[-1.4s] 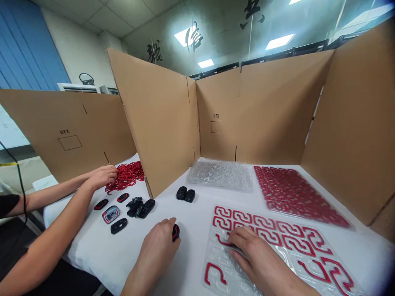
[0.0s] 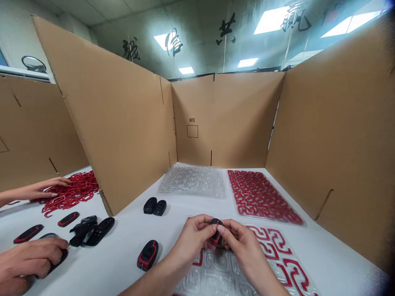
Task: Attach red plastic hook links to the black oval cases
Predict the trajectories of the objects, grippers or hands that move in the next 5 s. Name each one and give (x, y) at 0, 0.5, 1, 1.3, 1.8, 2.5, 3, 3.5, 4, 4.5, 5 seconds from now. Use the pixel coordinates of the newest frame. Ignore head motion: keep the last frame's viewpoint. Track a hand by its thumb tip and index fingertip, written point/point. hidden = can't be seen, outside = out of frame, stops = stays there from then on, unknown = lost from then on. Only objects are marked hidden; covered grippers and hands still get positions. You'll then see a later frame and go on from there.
black oval case: (215, 226) (212, 221) (208, 225) (203, 225) (207, 220) (210, 221) (206, 220) (209, 225) (209, 230) (207, 222) (210, 225)
red plastic hook link: (218, 229) (213, 222) (215, 224) (212, 226) (217, 226) (219, 227) (217, 227) (218, 227) (217, 228) (216, 226) (222, 226)
left hand: (220, 224)/(219, 224) (213, 222)/(205, 225) (215, 226)/(207, 229) (213, 227)/(213, 225) (214, 227)/(215, 222) (215, 227)/(218, 223) (210, 221)/(211, 221) (214, 224)/(216, 226) (219, 229)/(217, 235) (209, 217)/(207, 221) (208, 214)/(213, 223)
right hand: (217, 225)/(215, 228) (212, 230)/(217, 238) (219, 226)/(222, 231) (213, 233)/(217, 241) (221, 228)/(221, 236) (223, 225)/(219, 233) (221, 225)/(224, 242) (222, 221)/(221, 231) (216, 231)/(220, 240) (220, 224)/(218, 225) (221, 228)/(218, 233)

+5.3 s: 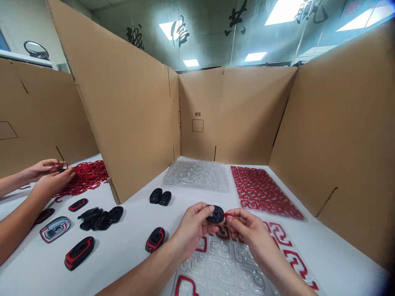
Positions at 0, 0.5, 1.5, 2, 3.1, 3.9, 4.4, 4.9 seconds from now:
left hand: (216, 207)/(214, 212) (220, 214)/(214, 213) (222, 214)/(214, 218) (222, 217)/(218, 208) (227, 228)/(224, 212) (225, 221)/(229, 215) (212, 202)/(216, 214) (212, 203)/(218, 214)
right hand: (225, 217)/(225, 218) (223, 217)/(224, 227) (226, 216)/(225, 224) (229, 214)/(231, 218) (229, 214)/(225, 212) (231, 214)/(227, 205) stops

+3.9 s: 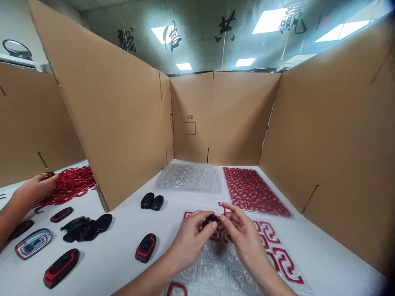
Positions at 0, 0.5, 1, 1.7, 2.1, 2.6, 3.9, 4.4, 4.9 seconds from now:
black oval case: (209, 221) (203, 219) (205, 220) (205, 219) (205, 219) (202, 222) (202, 231) (200, 226) (202, 230)
red plastic hook link: (223, 210) (222, 214) (220, 213) (218, 214) (218, 215) (219, 216) (220, 218) (216, 218) (220, 219)
left hand: (217, 223)/(221, 217) (204, 204)/(209, 216) (204, 205)/(210, 216) (203, 210)/(210, 213) (205, 209)/(210, 212) (203, 211)/(211, 216) (213, 217)/(210, 222) (209, 212)/(207, 218) (210, 217)/(211, 222)
right hand: (222, 215)/(219, 207) (225, 213)/(222, 206) (222, 215)/(220, 208) (221, 216)/(219, 211) (219, 218)/(217, 210) (221, 216)/(222, 220) (226, 212)/(222, 224) (222, 216)/(217, 226) (224, 212)/(222, 225)

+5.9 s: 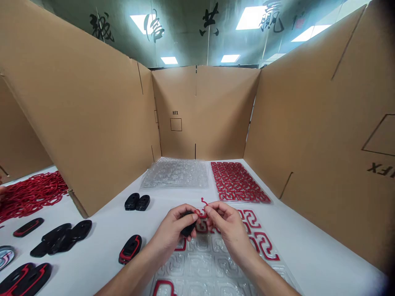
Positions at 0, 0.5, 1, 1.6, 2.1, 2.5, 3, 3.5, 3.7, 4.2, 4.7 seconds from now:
black oval case: (188, 224) (188, 223) (188, 223) (186, 223) (186, 223) (185, 224) (190, 228) (189, 227) (188, 225) (187, 223) (197, 214)
left hand: (199, 215)/(198, 217) (196, 220)/(202, 219) (197, 211)/(196, 216) (196, 209)/(195, 214) (195, 207)/(194, 214) (193, 206)/(197, 216) (198, 219)/(201, 221) (199, 215)/(201, 220) (197, 212)/(198, 219) (188, 204)/(197, 212) (198, 212)/(198, 210)
right hand: (205, 208)/(205, 212) (207, 206)/(204, 207) (208, 206)/(206, 203) (210, 205)/(205, 202) (208, 207)/(203, 199) (208, 205)/(207, 216) (207, 208)/(207, 222) (211, 205)/(204, 217) (204, 208)/(202, 212) (205, 207)/(204, 212) (204, 209)/(204, 215)

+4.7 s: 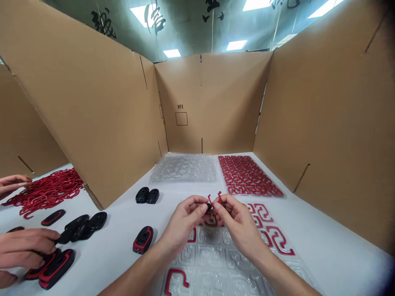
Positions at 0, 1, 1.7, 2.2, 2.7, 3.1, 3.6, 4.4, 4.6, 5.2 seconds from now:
black oval case: (207, 208) (185, 202) (184, 204) (183, 202) (187, 214) (175, 219) (174, 223) (190, 220) (193, 221) (205, 213)
red plastic hook link: (215, 201) (204, 201) (204, 205) (202, 206) (199, 215) (190, 226) (187, 230) stops
left hand: (208, 206)/(208, 204) (198, 199)/(196, 204) (202, 200)/(197, 207) (196, 193)/(196, 202) (200, 225)/(202, 212) (186, 233)/(193, 223) (180, 239)/(183, 230) (197, 220)/(204, 219) (207, 226)/(203, 201) (203, 217)/(205, 209)
right hand: (214, 203)/(214, 209) (212, 207)/(207, 205) (211, 212)/(207, 213) (210, 209)/(208, 218) (207, 215)/(210, 229) (199, 230)/(195, 241) (202, 224)/(198, 232) (204, 227)/(196, 225) (204, 236)/(194, 216) (210, 216)/(204, 215)

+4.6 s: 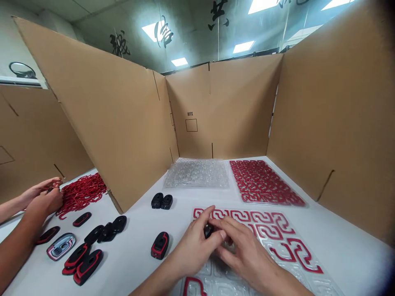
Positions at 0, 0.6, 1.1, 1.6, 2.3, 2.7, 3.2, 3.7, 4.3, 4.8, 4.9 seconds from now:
black oval case: (209, 230) (221, 223) (182, 196) (171, 196) (166, 195) stops
black oval case with red trim: (160, 243) (160, 243) (160, 243) (160, 243) (160, 243) (160, 243) (171, 242) (215, 217) (219, 205) stops
left hand: (223, 235)/(217, 210) (219, 226)/(220, 218) (185, 200)/(188, 192) (172, 198)/(174, 192) (160, 194)/(168, 191) (163, 197)/(164, 202) (172, 248)/(169, 248) (226, 232)/(219, 214) (218, 203)/(219, 207) (224, 208)/(224, 208) (225, 211)/(224, 209)
right hand: (220, 246)/(208, 224) (226, 226)/(219, 224) (224, 225)/(218, 227) (223, 227)/(216, 232) (222, 227)/(216, 230) (223, 226)/(217, 229) (222, 226)/(216, 230) (224, 215)/(220, 220) (227, 218)/(224, 207) (227, 212)/(225, 213) (228, 210)/(229, 212)

